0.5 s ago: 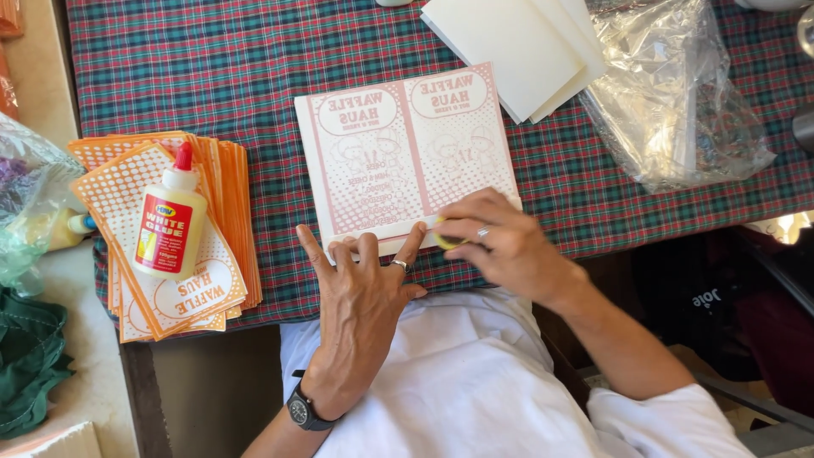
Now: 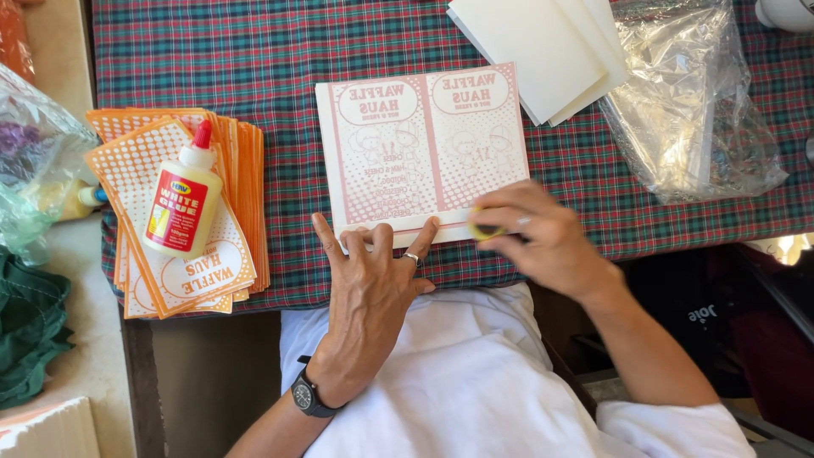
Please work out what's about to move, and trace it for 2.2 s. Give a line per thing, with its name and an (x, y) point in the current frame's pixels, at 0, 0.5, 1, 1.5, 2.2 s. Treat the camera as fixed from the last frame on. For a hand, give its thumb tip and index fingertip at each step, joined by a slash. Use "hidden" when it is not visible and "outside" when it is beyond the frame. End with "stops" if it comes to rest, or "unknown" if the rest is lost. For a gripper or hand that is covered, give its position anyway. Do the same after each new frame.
small yellow tape roll: (485, 225) (483, 223) (418, 232) (390, 233) (402, 242)
left hand: (433, 289)/(438, 216) (431, 283)/(394, 226) (435, 282)/(389, 208) (425, 246)/(401, 228) (423, 248)/(416, 238)
right hand: (478, 243)/(471, 221) (474, 243)/(466, 221) (410, 258)/(411, 203) (431, 244)/(433, 231) (435, 245)/(433, 238)

